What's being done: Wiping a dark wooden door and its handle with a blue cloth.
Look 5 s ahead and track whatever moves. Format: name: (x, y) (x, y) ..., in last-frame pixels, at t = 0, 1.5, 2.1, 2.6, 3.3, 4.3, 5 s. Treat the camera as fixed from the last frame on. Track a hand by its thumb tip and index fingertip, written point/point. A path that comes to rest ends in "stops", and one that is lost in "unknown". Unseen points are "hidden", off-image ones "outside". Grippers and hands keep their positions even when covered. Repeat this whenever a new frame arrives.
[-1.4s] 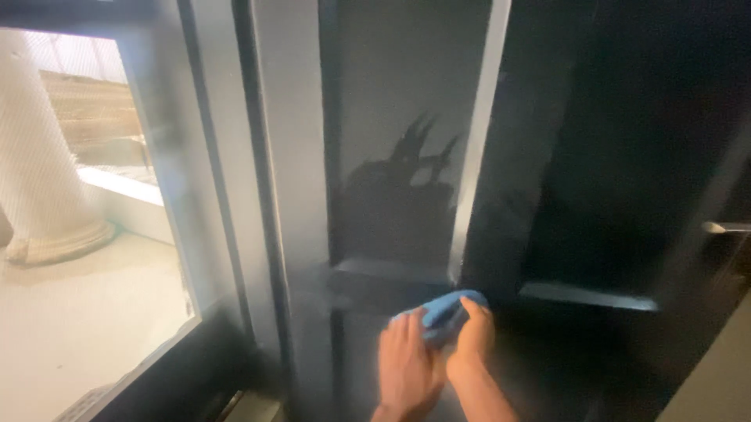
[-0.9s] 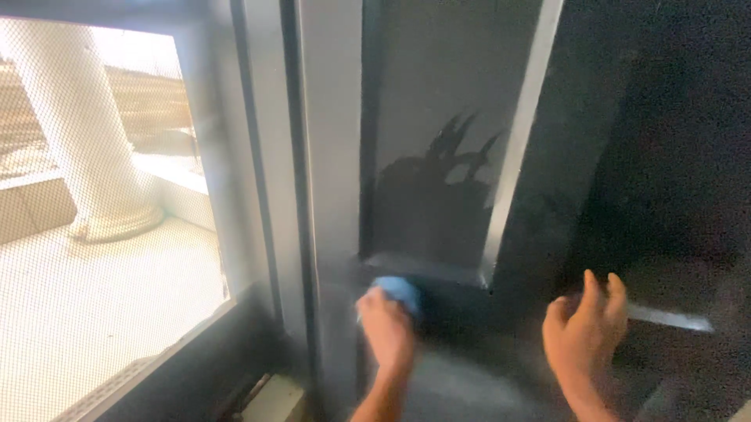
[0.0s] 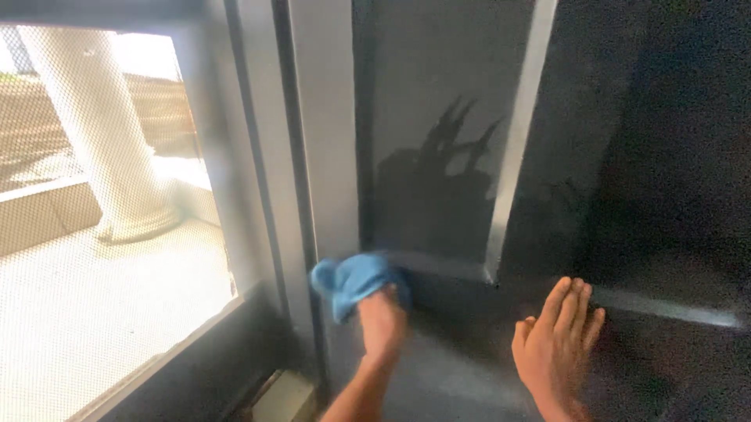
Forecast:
blue cloth: (357, 282) (441, 274) (514, 281) (555, 263) (518, 180) (596, 279) (593, 220)
left hand: (387, 283)/(379, 282) (431, 306)/(437, 289) (541, 287)/(539, 275) (430, 325)/(446, 278) (440, 335)/(446, 279) (469, 306)/(445, 278) (493, 307)/(435, 275)
right hand: (531, 317)/(571, 282) (482, 341)/(474, 286) (511, 315)/(538, 293) (545, 276)/(547, 256) (502, 202)/(531, 165) (590, 275)/(617, 257) (567, 224)/(609, 193)

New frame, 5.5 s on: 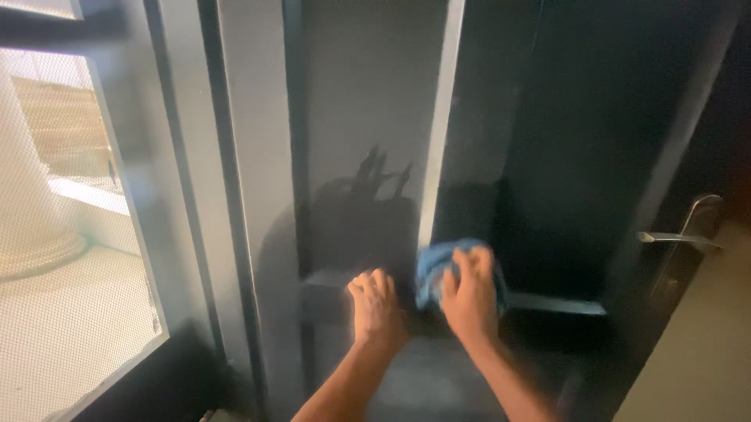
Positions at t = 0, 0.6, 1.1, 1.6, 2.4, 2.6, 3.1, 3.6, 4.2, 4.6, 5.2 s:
blue cloth: (455, 274) (428, 231) (403, 278) (345, 271) (338, 273) (354, 268) (409, 263) (490, 281) (481, 285) (496, 307) (512, 286)
left hand: (406, 319)/(377, 284) (397, 319)/(378, 290) (394, 310)/(388, 290) (372, 307)/(358, 269) (362, 303)/(355, 273) (361, 294)/(370, 269) (401, 272)/(404, 264) (400, 285)/(399, 263) (421, 298)/(405, 274) (420, 297)/(405, 274) (412, 298)/(403, 270)
right hand: (447, 276)/(455, 252) (415, 245)/(431, 211) (407, 313)/(408, 281) (383, 277)/(371, 272) (388, 315)/(395, 272) (388, 318)/(397, 282) (387, 307)/(406, 269) (466, 303)/(487, 273) (468, 313)/(488, 291) (458, 328)/(485, 307) (471, 294)/(495, 283)

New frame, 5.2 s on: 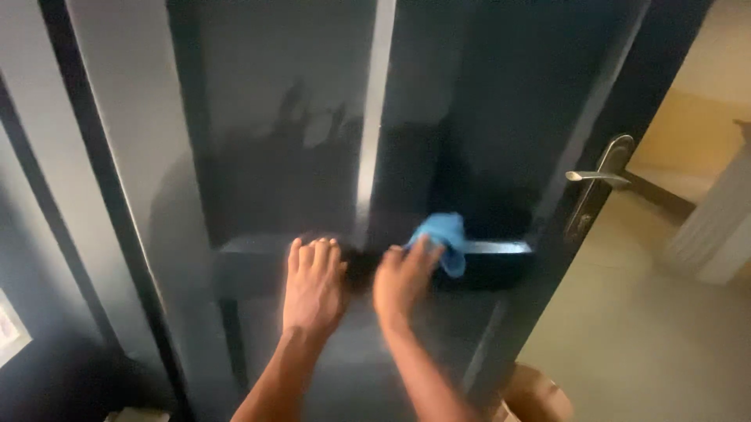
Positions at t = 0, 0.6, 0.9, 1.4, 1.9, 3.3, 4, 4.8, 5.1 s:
blue cloth: (439, 241) (411, 252) (349, 253) (358, 256) (369, 257) (324, 232) (333, 233) (294, 235) (306, 233)
left hand: (342, 269)/(328, 240) (341, 266)/(329, 239) (351, 275)/(343, 254) (338, 281)/(330, 246) (343, 282)/(327, 239) (334, 279)/(334, 250) (312, 295)/(330, 258) (298, 268)/(301, 245) (309, 260)/(309, 235)
right hand: (401, 255)/(422, 241) (379, 277)/(398, 265) (346, 295)/(351, 269) (348, 289)/(345, 254) (347, 286)/(356, 249) (337, 272)/(331, 231) (352, 275)/(342, 240) (414, 258)/(430, 228) (397, 267)/(430, 239)

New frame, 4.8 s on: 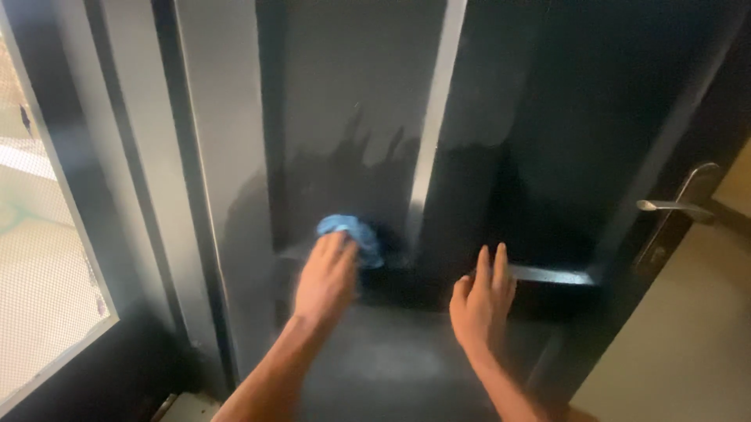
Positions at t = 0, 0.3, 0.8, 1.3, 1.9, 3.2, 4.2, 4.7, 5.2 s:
blue cloth: (350, 239) (361, 239) (287, 232) (328, 230) (404, 257) (354, 252) (364, 252) (355, 248) (319, 250)
left hand: (350, 271)/(355, 250) (361, 266)/(364, 242) (301, 258)/(287, 236) (321, 263)/(321, 242) (391, 281)/(401, 248) (333, 272)/(348, 245) (348, 276)/(347, 243) (344, 277)/(358, 251) (329, 272)/(322, 244)
right hand: (466, 276)/(486, 248) (447, 283)/(484, 259) (436, 287)/(478, 259) (437, 285)/(479, 257) (437, 280)/(478, 261) (434, 280)/(475, 259) (433, 283)/(476, 260) (431, 289)/(473, 264) (433, 293)/(475, 269)

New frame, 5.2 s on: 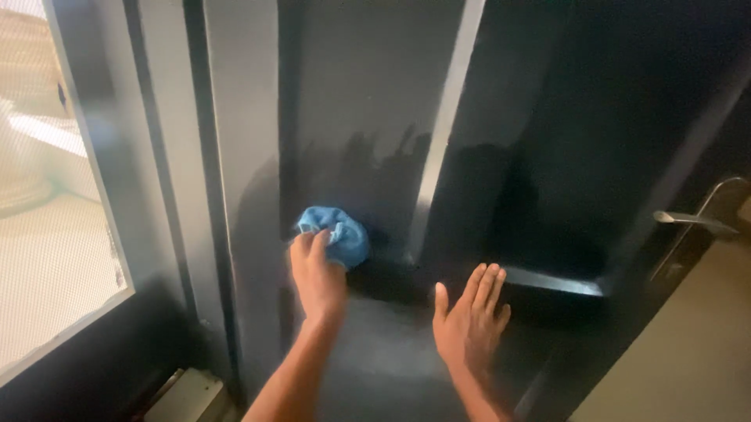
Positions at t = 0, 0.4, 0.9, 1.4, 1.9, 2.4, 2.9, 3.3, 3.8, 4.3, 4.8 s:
blue cloth: (332, 237) (340, 248) (370, 257) (379, 267) (377, 266) (377, 263) (397, 259) (397, 252) (388, 236) (395, 234) (367, 240)
left hand: (341, 260)/(336, 232) (334, 266)/(342, 243) (353, 275)/(364, 250) (358, 275)/(376, 256) (357, 277)/(374, 253) (359, 280)/(369, 252) (379, 278)/(392, 249) (403, 283)/(405, 261) (381, 256)/(378, 235) (329, 284)/(354, 240) (331, 279)/(325, 235)
right hand: (441, 289)/(485, 268) (441, 286)/(485, 265) (442, 286)/(484, 266) (442, 290)/(483, 268) (442, 292)/(482, 273) (441, 295)/(476, 272) (440, 292)/(476, 273) (407, 294)/(412, 252) (382, 293)/(385, 242) (391, 266)/(398, 240) (347, 278)/(359, 240)

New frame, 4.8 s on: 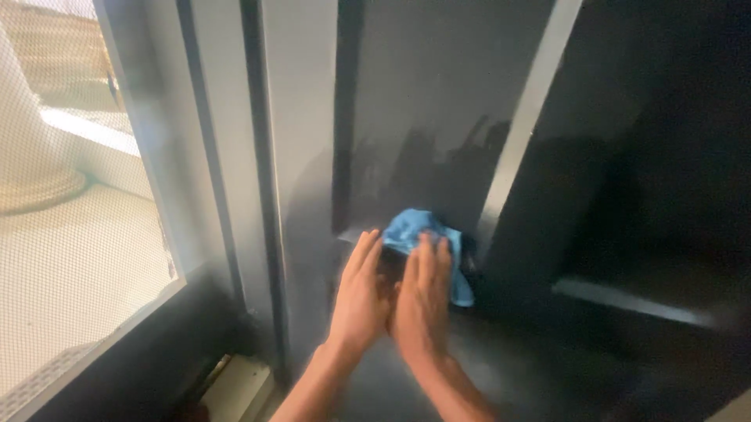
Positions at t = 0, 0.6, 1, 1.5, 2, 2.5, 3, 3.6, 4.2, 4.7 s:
blue cloth: (425, 244) (432, 246) (413, 245) (390, 227) (422, 244) (400, 242) (410, 245) (430, 239) (425, 255) (380, 233)
left hand: (387, 286)/(381, 238) (394, 280)/(377, 237) (381, 291)/(374, 233) (357, 271)/(362, 224) (395, 290)/(392, 239) (376, 273)/(360, 223) (377, 282)/(346, 228) (356, 266)/(355, 222) (386, 260)/(367, 234) (367, 267)/(361, 238)
right hand: (403, 284)/(417, 243) (406, 283)/(426, 252) (390, 298)/(407, 255) (377, 278)/(378, 235) (397, 286)/(413, 254) (385, 272)/(393, 247) (385, 279)/(404, 251) (419, 284)/(433, 246) (438, 287)/(438, 254) (380, 261)/(388, 233)

